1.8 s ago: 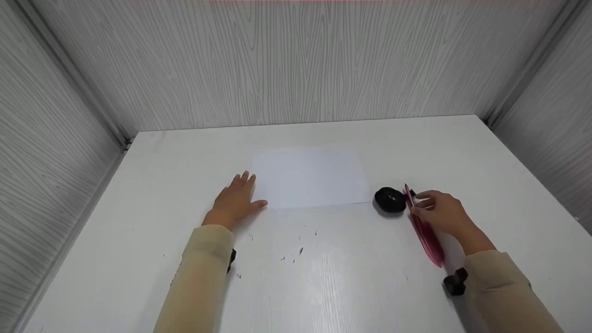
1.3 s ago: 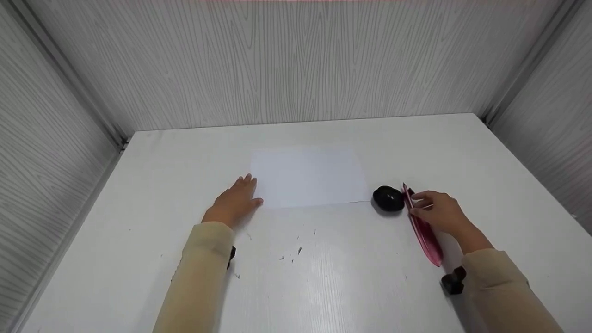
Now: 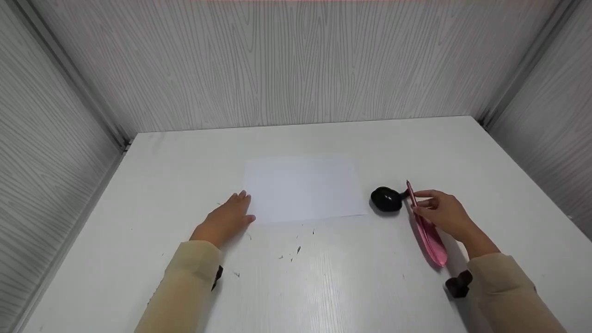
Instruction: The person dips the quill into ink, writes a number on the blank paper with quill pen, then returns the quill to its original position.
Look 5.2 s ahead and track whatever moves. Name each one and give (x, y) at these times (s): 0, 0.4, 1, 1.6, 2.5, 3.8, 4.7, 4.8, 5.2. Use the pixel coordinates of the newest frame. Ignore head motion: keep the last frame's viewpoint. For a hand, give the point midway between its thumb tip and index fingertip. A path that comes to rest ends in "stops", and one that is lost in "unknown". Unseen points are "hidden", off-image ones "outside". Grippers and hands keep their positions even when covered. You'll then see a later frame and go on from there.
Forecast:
dark pink feather quill pen: (426, 227) (427, 228) (418, 226) (434, 198) (450, 194) (439, 192) (426, 182) (422, 181) (408, 179)
white sheet of paper: (303, 188) (305, 193) (306, 198) (309, 204) hidden hidden (312, 216) stops
left hand: (249, 202) (248, 208) (249, 213) (250, 220) unknown
right hand: (409, 197) (408, 195) (406, 195) (406, 187) (404, 183) (399, 187) (387, 174) (383, 173) (370, 172)

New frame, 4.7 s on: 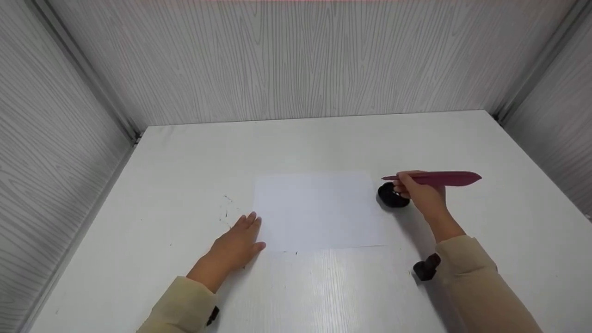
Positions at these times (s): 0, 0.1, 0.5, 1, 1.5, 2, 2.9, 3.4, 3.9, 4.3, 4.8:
dark pink feather quill pen: (435, 179) (430, 178) (416, 175) (394, 177) (378, 178) (368, 180) (360, 184) (358, 187) (355, 190) (356, 192) (358, 195)
right hand: (394, 169) (391, 169) (378, 168) (358, 171) (345, 175) (336, 179) (329, 186) (326, 191) (323, 198) (324, 202) (326, 207)

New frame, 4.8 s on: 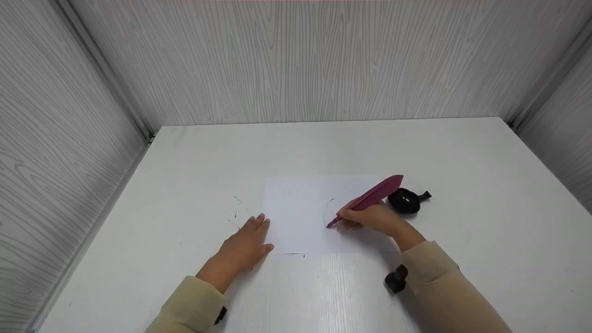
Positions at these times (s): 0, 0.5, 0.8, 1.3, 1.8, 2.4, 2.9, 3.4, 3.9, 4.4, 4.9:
dark pink feather quill pen: (367, 200) (373, 201) (378, 200) (384, 197) (386, 195) (383, 192) (377, 192) (372, 191) (369, 193) (366, 195) (365, 196)
right hand: (335, 211) (341, 212) (347, 211) (352, 209) (353, 204) (350, 199) (344, 198) (340, 198) (336, 200) (333, 204) (333, 205)

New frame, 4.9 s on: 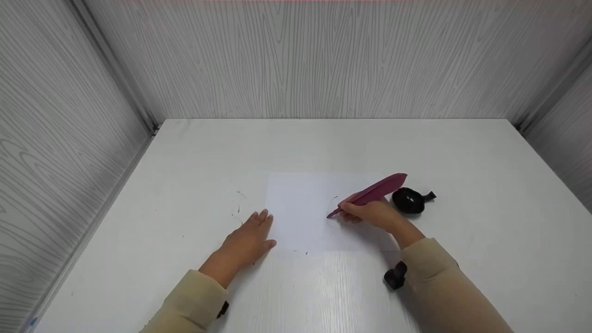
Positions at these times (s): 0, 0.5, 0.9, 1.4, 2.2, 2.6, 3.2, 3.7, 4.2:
dark pink feather quill pen: (369, 194) (378, 189) (387, 184) (406, 179) (441, 181) (454, 182) (471, 189) (480, 193) (485, 195)
right hand: (337, 202) (340, 192) (348, 182) (365, 172) (397, 170) (408, 171) (424, 178) (432, 182) (436, 184)

